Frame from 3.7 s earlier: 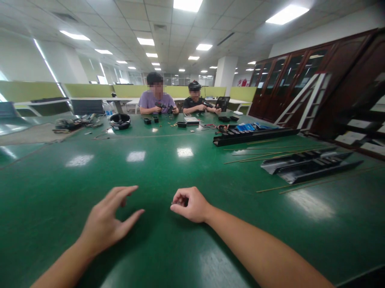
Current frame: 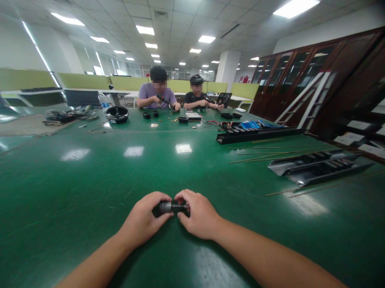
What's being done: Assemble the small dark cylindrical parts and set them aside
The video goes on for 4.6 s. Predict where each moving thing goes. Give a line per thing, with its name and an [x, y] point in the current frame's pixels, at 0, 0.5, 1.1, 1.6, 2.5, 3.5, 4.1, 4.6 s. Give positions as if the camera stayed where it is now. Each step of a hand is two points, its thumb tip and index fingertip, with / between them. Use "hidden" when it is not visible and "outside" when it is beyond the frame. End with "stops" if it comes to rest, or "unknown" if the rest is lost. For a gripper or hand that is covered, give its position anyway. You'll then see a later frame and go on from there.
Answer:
dark cylindrical part with silver band and shaft: [168, 207] [165, 194] [159, 194] [166, 200] [170, 208] stops
left hand: [169, 212]/[171, 204] [167, 201]/[166, 191] [164, 198]/[163, 186] [169, 206]/[168, 195] [172, 214]/[176, 201] [173, 216]/[175, 204] stops
right hand: [181, 215]/[176, 203] [181, 216]/[175, 202] [180, 216]/[175, 205] [181, 214]/[175, 202] [178, 214]/[175, 206] [178, 214]/[176, 212] stops

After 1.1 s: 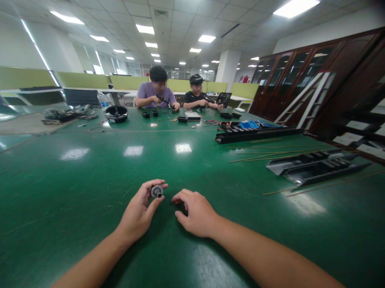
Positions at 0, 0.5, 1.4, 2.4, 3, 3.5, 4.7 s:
dark cylindrical part with silver band and shaft: [157, 192] [164, 198] [168, 206] stops
left hand: [162, 196]/[161, 184] [167, 204]/[166, 193] [170, 212]/[174, 200] [170, 214]/[173, 203] [169, 213]/[172, 203] [169, 214]/[172, 202] [167, 211]/[171, 200]

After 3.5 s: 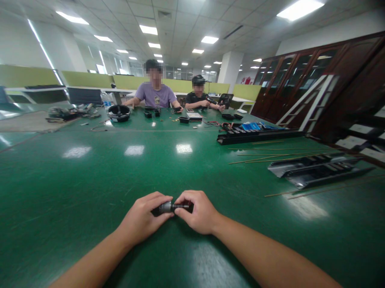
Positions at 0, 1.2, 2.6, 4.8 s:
left hand: [171, 213]/[174, 202] [170, 210]/[173, 199] [165, 207]/[168, 195] [123, 226]/[125, 203]

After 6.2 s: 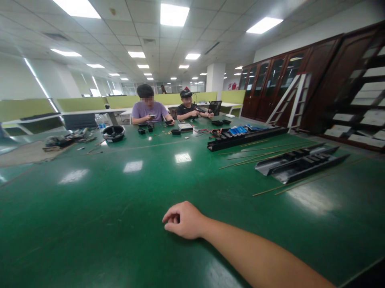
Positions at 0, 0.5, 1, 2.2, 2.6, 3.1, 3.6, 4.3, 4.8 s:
dark cylindrical part with silver band and shaft: hidden hidden [125, 213] [167, 207] [165, 210] [162, 205] [160, 200] [165, 209] [166, 211]
right hand: [167, 228]/[163, 224] [168, 229]/[163, 224] [173, 217]/[167, 212] [173, 218]/[169, 206] [173, 217]/[167, 204] [173, 219]/[166, 204] [173, 219]/[165, 201] [172, 216]/[168, 207] [172, 215]/[169, 210]

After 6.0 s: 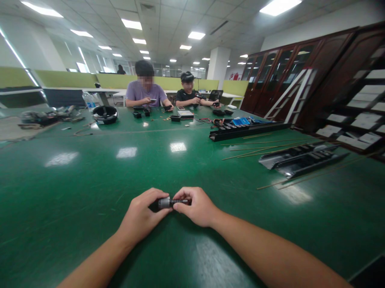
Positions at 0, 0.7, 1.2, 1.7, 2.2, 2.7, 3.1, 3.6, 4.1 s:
dark cylindrical part with silver band and shaft: [168, 202] [168, 203] [167, 202] [166, 202] [165, 201] [165, 200] [164, 199] [162, 198] [161, 198]
left hand: [169, 207]/[169, 198] [169, 207]/[168, 198] [167, 206]/[168, 198] [167, 206]/[168, 197] [167, 205]/[167, 197] [166, 204]/[166, 196] [165, 204]/[164, 195] [163, 203]/[163, 194] [163, 201]/[162, 193]

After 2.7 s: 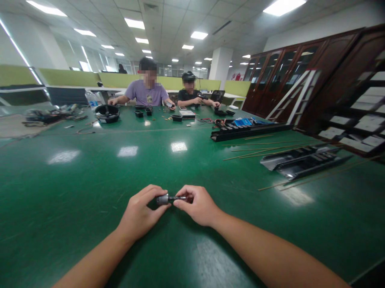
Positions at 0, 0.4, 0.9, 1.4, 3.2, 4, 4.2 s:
right hand: [175, 203]/[176, 201] [176, 202]/[176, 200] [177, 200]/[177, 198] [177, 200]/[178, 198] [176, 201]/[178, 208] [173, 210]/[175, 209] [174, 214]/[176, 211]

